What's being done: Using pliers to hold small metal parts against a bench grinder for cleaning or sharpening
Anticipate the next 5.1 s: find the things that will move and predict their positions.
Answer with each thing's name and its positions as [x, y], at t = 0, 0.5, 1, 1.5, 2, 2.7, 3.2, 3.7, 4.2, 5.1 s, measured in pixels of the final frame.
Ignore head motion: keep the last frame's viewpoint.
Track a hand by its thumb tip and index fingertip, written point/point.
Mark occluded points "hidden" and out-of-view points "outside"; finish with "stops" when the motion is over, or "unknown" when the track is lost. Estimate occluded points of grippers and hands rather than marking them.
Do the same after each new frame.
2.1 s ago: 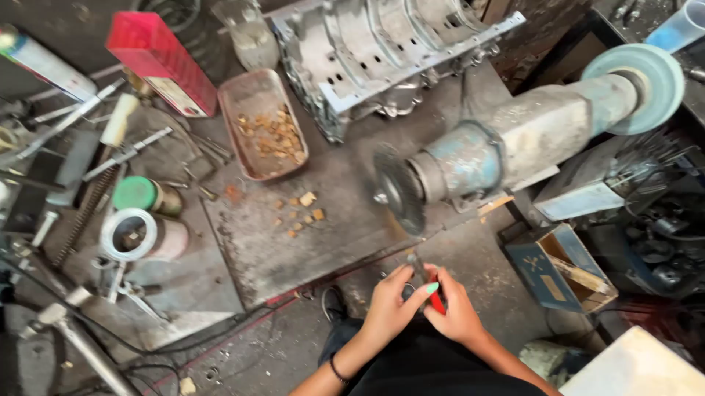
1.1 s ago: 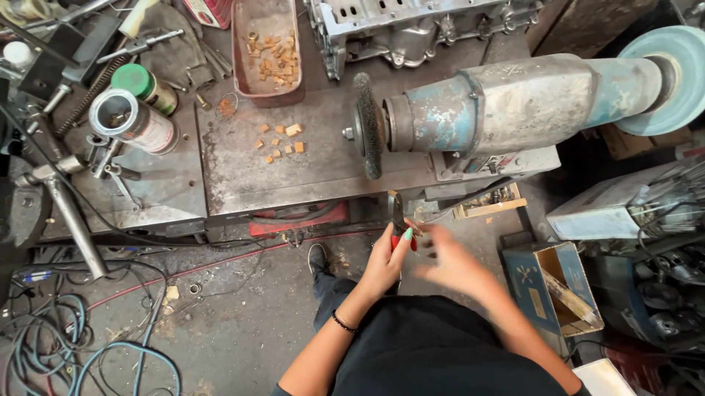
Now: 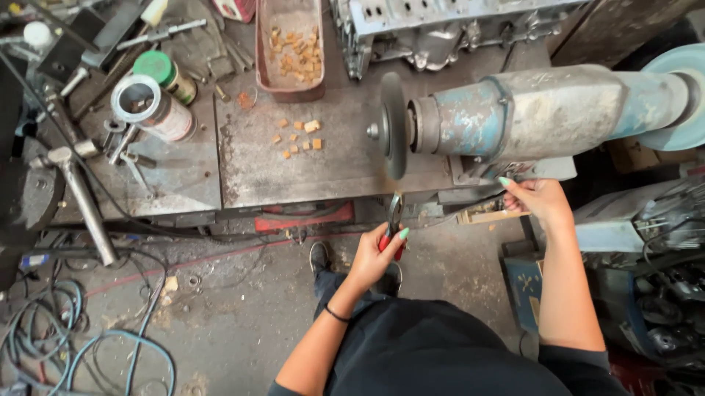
red-handled pliers: [393, 224] [396, 227] [397, 223] [398, 220] [405, 216] [399, 219] [405, 216] [402, 235] [402, 226] [392, 220]
small brass piece: [398, 194] [402, 195] [397, 192] [398, 190] [407, 187] [398, 190] [406, 187] [411, 217] [402, 199] [392, 191]
left hand: [404, 235]/[404, 238] [409, 238]/[407, 247] [407, 235]/[408, 244] [403, 234]/[409, 245] [411, 228]/[417, 241] [404, 232]/[410, 245] [410, 232]/[415, 243] [409, 243]/[404, 246] [408, 242]/[405, 254] [396, 235]/[390, 222]
right hand: [503, 180]/[507, 194] [391, 261]/[395, 226] [380, 243]/[394, 237] [386, 236]/[401, 235] [392, 232]/[409, 230] [389, 236]/[404, 234] [391, 231]/[408, 232] [385, 245]/[397, 230] [392, 241]/[394, 239] [387, 234]/[378, 228]

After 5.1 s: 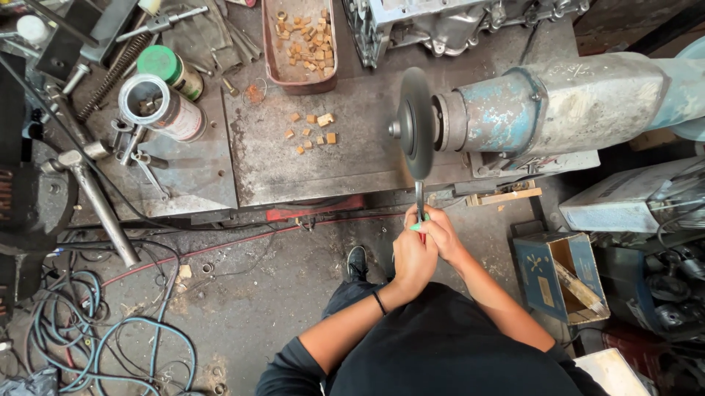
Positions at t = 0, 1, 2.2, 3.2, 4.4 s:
red-handled pliers: [420, 211] [417, 212] [405, 212] [377, 220] [186, 193]
small brass piece: [419, 181] [420, 185] [421, 186] [393, 205] [176, 158]
left hand: [426, 227]/[418, 213] [421, 232]/[416, 219] [397, 230]/[397, 226] [384, 227]/[388, 228] [193, 200]/[214, 193]
right hand: [414, 225]/[404, 218] [406, 228]/[396, 215] [390, 221]/[385, 211] [530, 186]/[522, 185] [167, 159]/[166, 152]

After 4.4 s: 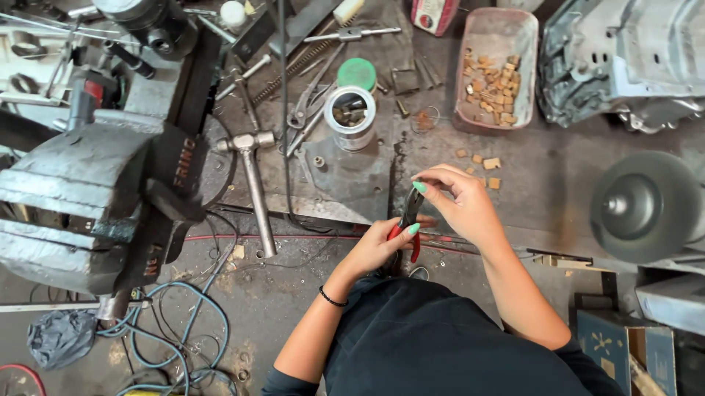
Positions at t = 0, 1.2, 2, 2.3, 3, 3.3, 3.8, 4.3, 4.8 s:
red-handled pliers: [409, 218] [470, 210] [560, 263] [561, 259] [558, 260] [565, 259] [564, 258] [547, 243] [556, 246]
square rusty brass piece: [493, 183] [493, 183] [527, 198] [529, 195] [535, 193] [537, 192] [541, 190] [550, 205] [580, 201]
left hand: [421, 229]/[430, 225] [480, 220]/[498, 208] [518, 208]/[528, 189] [527, 205]/[530, 190] [519, 197]/[525, 186] [518, 200]/[527, 186] [542, 185]/[545, 183] [546, 195]/[550, 198] [583, 212]/[597, 193]
right hand: [418, 186]/[414, 177] [454, 250]/[462, 210] [539, 277]/[541, 244] [547, 276]/[545, 245] [547, 276]/[545, 247] [552, 275]/[549, 246] [553, 273]/[549, 246] [539, 256]/[535, 236] [547, 259]/[542, 237]

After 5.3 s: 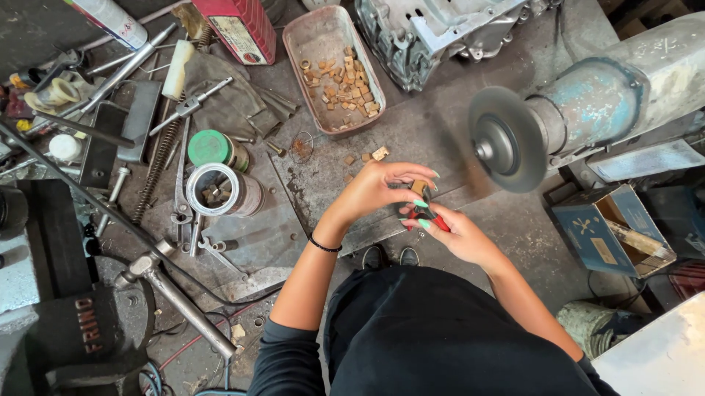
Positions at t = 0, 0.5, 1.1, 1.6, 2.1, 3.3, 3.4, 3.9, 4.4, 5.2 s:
red-handled pliers: [425, 212] [426, 212] [425, 213] [426, 211] [428, 214] [427, 213] [426, 213] [432, 214] [430, 217] [443, 219]
square rusty brass piece: [418, 187] [420, 187] [418, 187] [414, 178] [418, 189] [426, 187] [426, 189] [426, 194] [424, 196] [442, 208]
left hand: [421, 206]/[433, 173] [422, 206]/[434, 178] [420, 206]/[433, 177] [418, 197]/[424, 175] [428, 205]/[426, 183] [423, 197]/[441, 178] [426, 196]/[444, 180] [430, 210]/[430, 191] [424, 215]/[427, 199] [437, 228]/[452, 200]
right hand: [420, 224]/[407, 207] [420, 223]/[409, 214] [422, 223]/[409, 212] [420, 223]/[408, 211] [420, 226]/[408, 212] [425, 230]/[413, 205] [425, 232]/[413, 208] [422, 223]/[420, 220] [421, 224]/[415, 222] [431, 227]/[422, 217]

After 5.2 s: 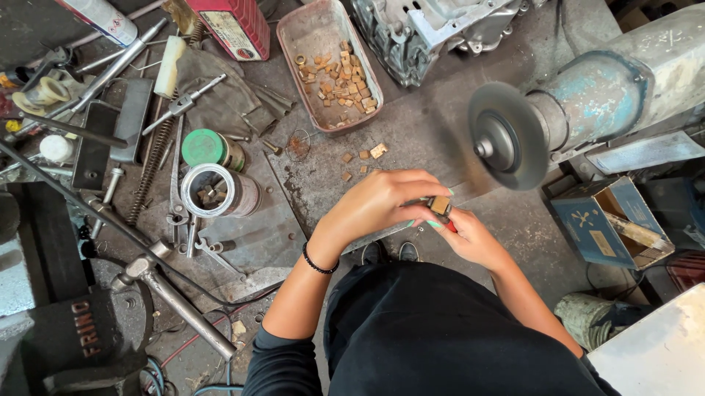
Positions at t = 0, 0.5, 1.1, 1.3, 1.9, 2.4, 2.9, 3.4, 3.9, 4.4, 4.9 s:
red-handled pliers: [441, 216] [431, 204] [489, 233] [511, 237] [521, 226] [518, 225] [517, 222] [524, 230] [517, 227] [514, 225] [522, 229]
square rusty brass piece: [439, 205] [425, 181] [488, 203] [508, 204] [509, 191] [505, 190] [503, 188] [515, 195] [504, 193] [499, 191] [513, 194]
left hand: [435, 226]/[450, 197] [441, 205]/[427, 200] [505, 225]/[495, 219] [540, 233]/[511, 229] [546, 217]/[542, 231] [542, 217]/[535, 232] [536, 213]/[536, 228] [543, 220]/[545, 233] [532, 215]/[537, 229] [530, 214]/[534, 227] [540, 217]/[544, 232]
right hand: [429, 223]/[420, 214] [428, 219]/[427, 214] [465, 273]/[467, 226] [490, 279]/[481, 245] [508, 267]/[504, 234] [515, 269]/[503, 244] [515, 266]/[502, 240] [518, 272]/[507, 238] [517, 269]/[509, 250] [514, 268]/[503, 246] [516, 270]/[505, 241]

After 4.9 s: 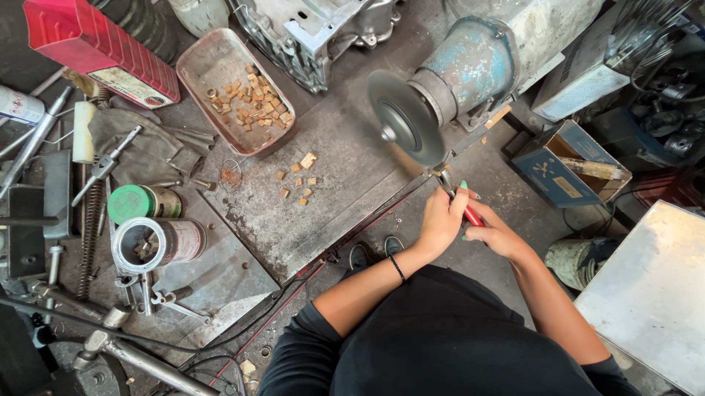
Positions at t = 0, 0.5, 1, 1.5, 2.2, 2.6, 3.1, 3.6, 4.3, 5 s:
red-handled pliers: [455, 199] [448, 197] [451, 199] [444, 199] [448, 198] [439, 196] [439, 198] [429, 200] [427, 199] [440, 202]
square rusty brass piece: [438, 168] [428, 169] [431, 170] [423, 170] [444, 161] [437, 165] [440, 165] [431, 166] stops
left hand: [464, 184]/[474, 197] [455, 183]/[466, 195] [459, 183]/[469, 194] [451, 182]/[460, 195] [463, 189]/[453, 209] [454, 189]/[445, 210] [453, 194]/[447, 218] [447, 197]/[438, 217] [446, 195]/[436, 216] [452, 191]/[456, 214]
right hand: [462, 239]/[446, 214] [460, 238]/[444, 219] [463, 238]/[449, 219] [458, 236]/[439, 211] [450, 246]/[443, 220] [441, 246]/[429, 221] [431, 248]/[426, 230] [416, 244]/[419, 234] [413, 241]/[408, 224] [433, 246]/[437, 220]

